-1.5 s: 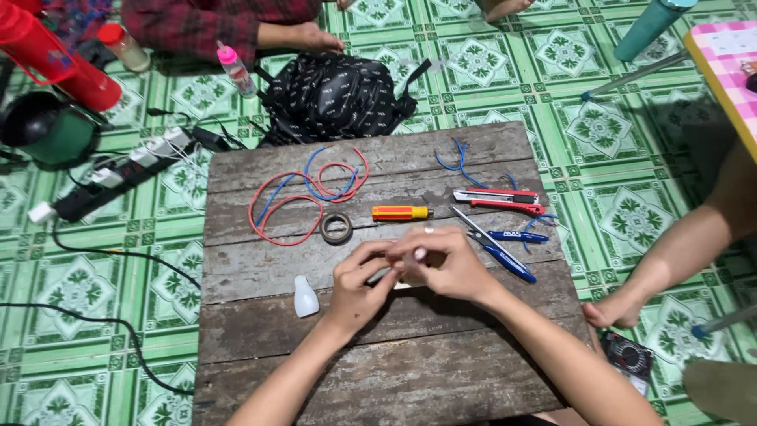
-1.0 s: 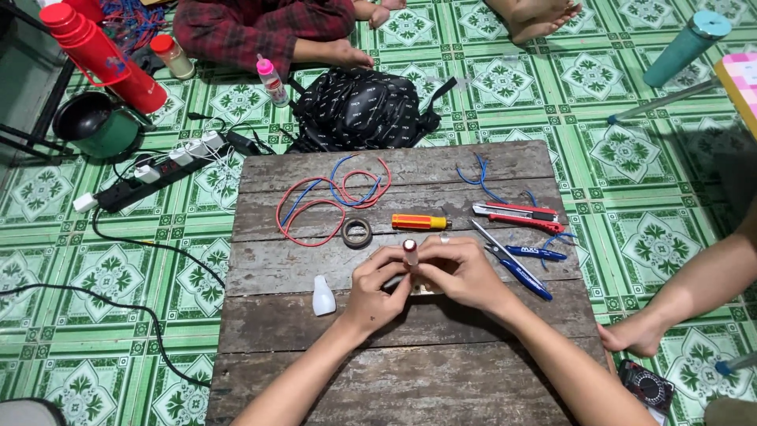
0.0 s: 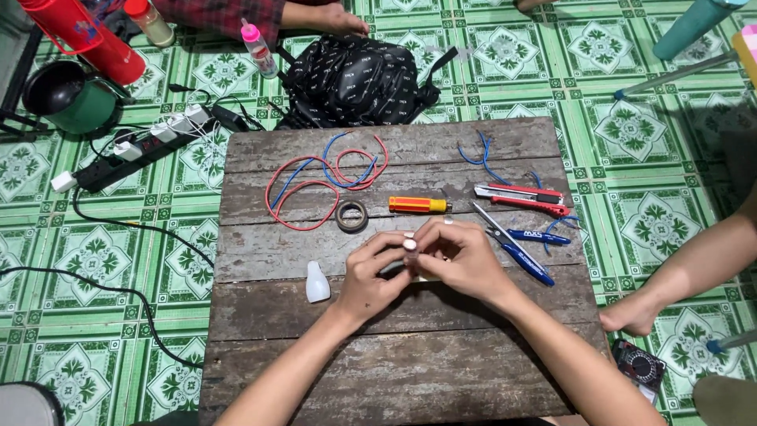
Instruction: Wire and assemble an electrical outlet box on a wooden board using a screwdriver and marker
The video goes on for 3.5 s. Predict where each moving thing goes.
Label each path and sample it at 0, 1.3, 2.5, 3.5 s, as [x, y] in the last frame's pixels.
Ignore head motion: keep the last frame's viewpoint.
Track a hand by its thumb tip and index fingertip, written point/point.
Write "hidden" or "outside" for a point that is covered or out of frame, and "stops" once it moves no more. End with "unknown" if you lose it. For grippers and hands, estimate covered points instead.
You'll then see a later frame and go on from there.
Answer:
white and yellow outlet box: [416, 272] [414, 271] [424, 266] [442, 256]
left hand: [413, 260]/[416, 260] [412, 257]/[415, 260] [418, 259]/[416, 259] [432, 287]/[416, 260]
right hand: [412, 257]/[414, 252] [413, 253]/[416, 264] [419, 252]/[401, 232] [498, 290]/[562, 263]

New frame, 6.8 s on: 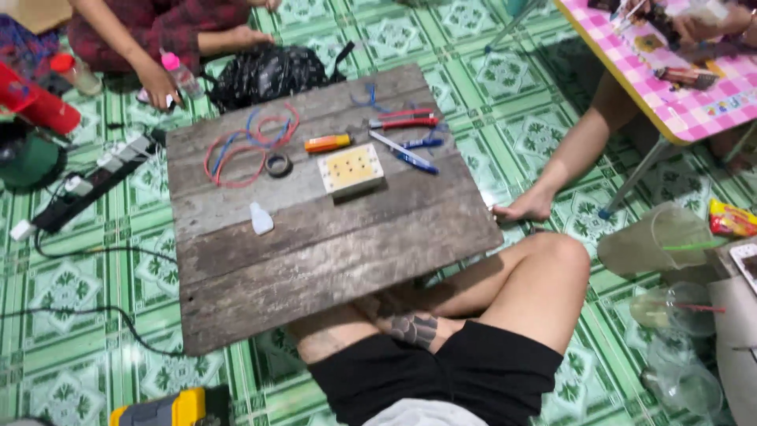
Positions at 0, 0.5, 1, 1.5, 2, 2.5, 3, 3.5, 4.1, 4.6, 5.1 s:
clear tester screwdriver with red cap: hidden hidden [571, 198] [364, 114] [374, 124] [367, 126] [359, 134] [362, 126] [365, 129] [364, 133] [361, 134]

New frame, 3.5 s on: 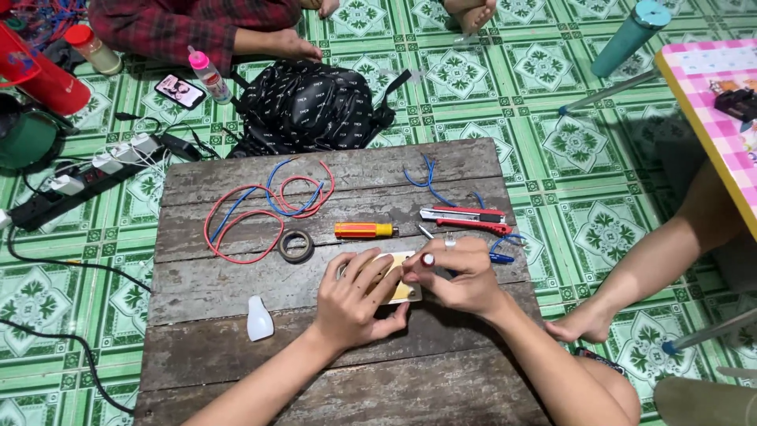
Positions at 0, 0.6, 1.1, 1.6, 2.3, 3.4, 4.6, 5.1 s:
clear tester screwdriver with red cap: [421, 264] [421, 256] [418, 258] [413, 257] [426, 269] [425, 258] [436, 254] [435, 262]
right hand: [404, 273]/[413, 282] [411, 268]/[408, 272] [409, 270]/[410, 253] [400, 269]/[407, 267] [412, 271]/[412, 263] [413, 267]/[415, 272] [411, 265]/[413, 258] [413, 267]/[413, 246]

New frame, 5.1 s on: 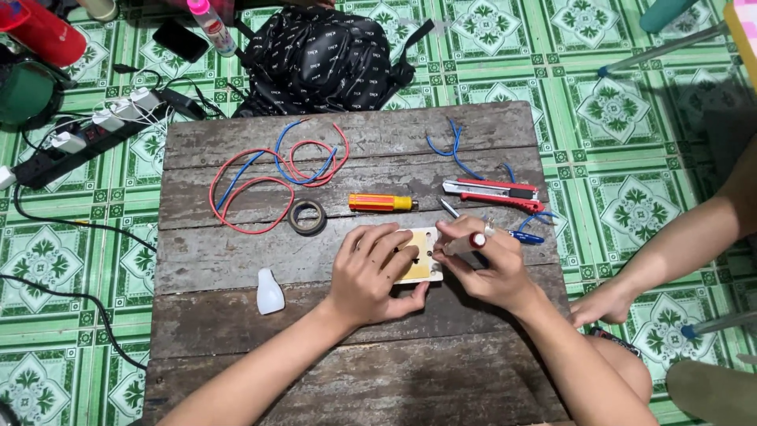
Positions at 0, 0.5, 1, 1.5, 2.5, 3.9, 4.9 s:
left hand: [426, 278]/[416, 254] [427, 279]/[416, 253] [425, 279]/[416, 253] [427, 279]/[417, 253] [427, 278]/[417, 252] [428, 277]/[417, 253] [432, 285]/[432, 253]
right hand: [437, 250]/[439, 226] [434, 252]/[444, 223] [431, 254]/[433, 227] [436, 253]/[438, 237] [435, 251]/[438, 243] [436, 247]/[444, 238] [436, 256]/[444, 229]

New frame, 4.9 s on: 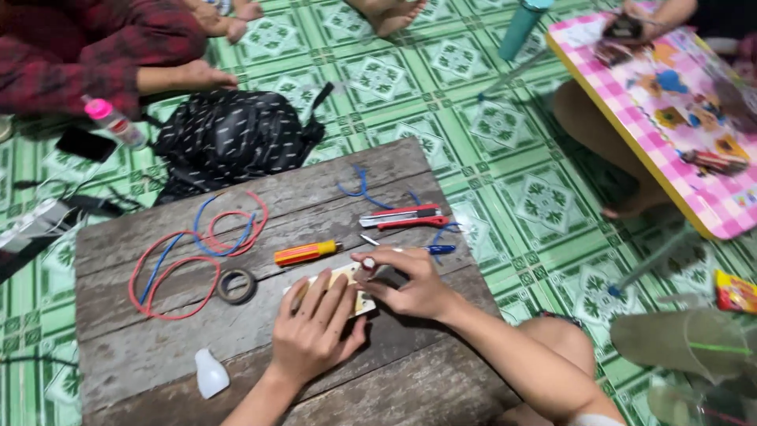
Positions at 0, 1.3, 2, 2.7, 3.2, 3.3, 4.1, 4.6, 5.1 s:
clear tester screwdriver with red cap: [365, 270] [361, 269] [375, 247] [370, 244] [424, 214] [403, 222] [428, 199] stops
left hand: [363, 315]/[355, 285] [365, 313]/[354, 286] [364, 313]/[358, 286] [363, 311]/[362, 284] [356, 293]/[352, 285] [353, 289]/[348, 282] [357, 279]/[345, 273] [363, 275]/[345, 270] [351, 285]/[347, 283]
right hand: [357, 286]/[357, 260] [355, 287]/[357, 261] [364, 270]/[362, 250] [364, 267]/[362, 244] [410, 223]/[406, 213] [385, 243]/[384, 229] [407, 223]/[407, 208] stops

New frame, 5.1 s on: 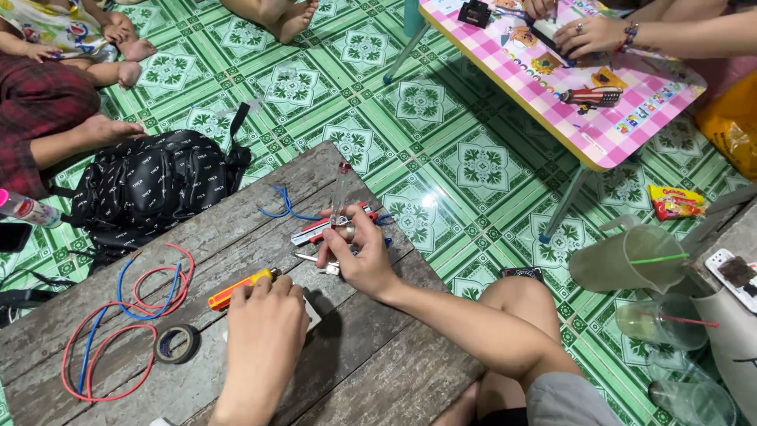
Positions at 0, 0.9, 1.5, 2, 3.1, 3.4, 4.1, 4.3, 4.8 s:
clear tester screwdriver with red cap: [338, 201] [328, 205] stops
left hand: [297, 306]/[293, 305] [313, 292]/[294, 294] [305, 309]/[292, 302] [304, 303]/[293, 292] [299, 299]/[296, 297] [303, 303]/[296, 302] [302, 300]/[301, 295] [307, 290]/[300, 289] [304, 293]/[301, 286]

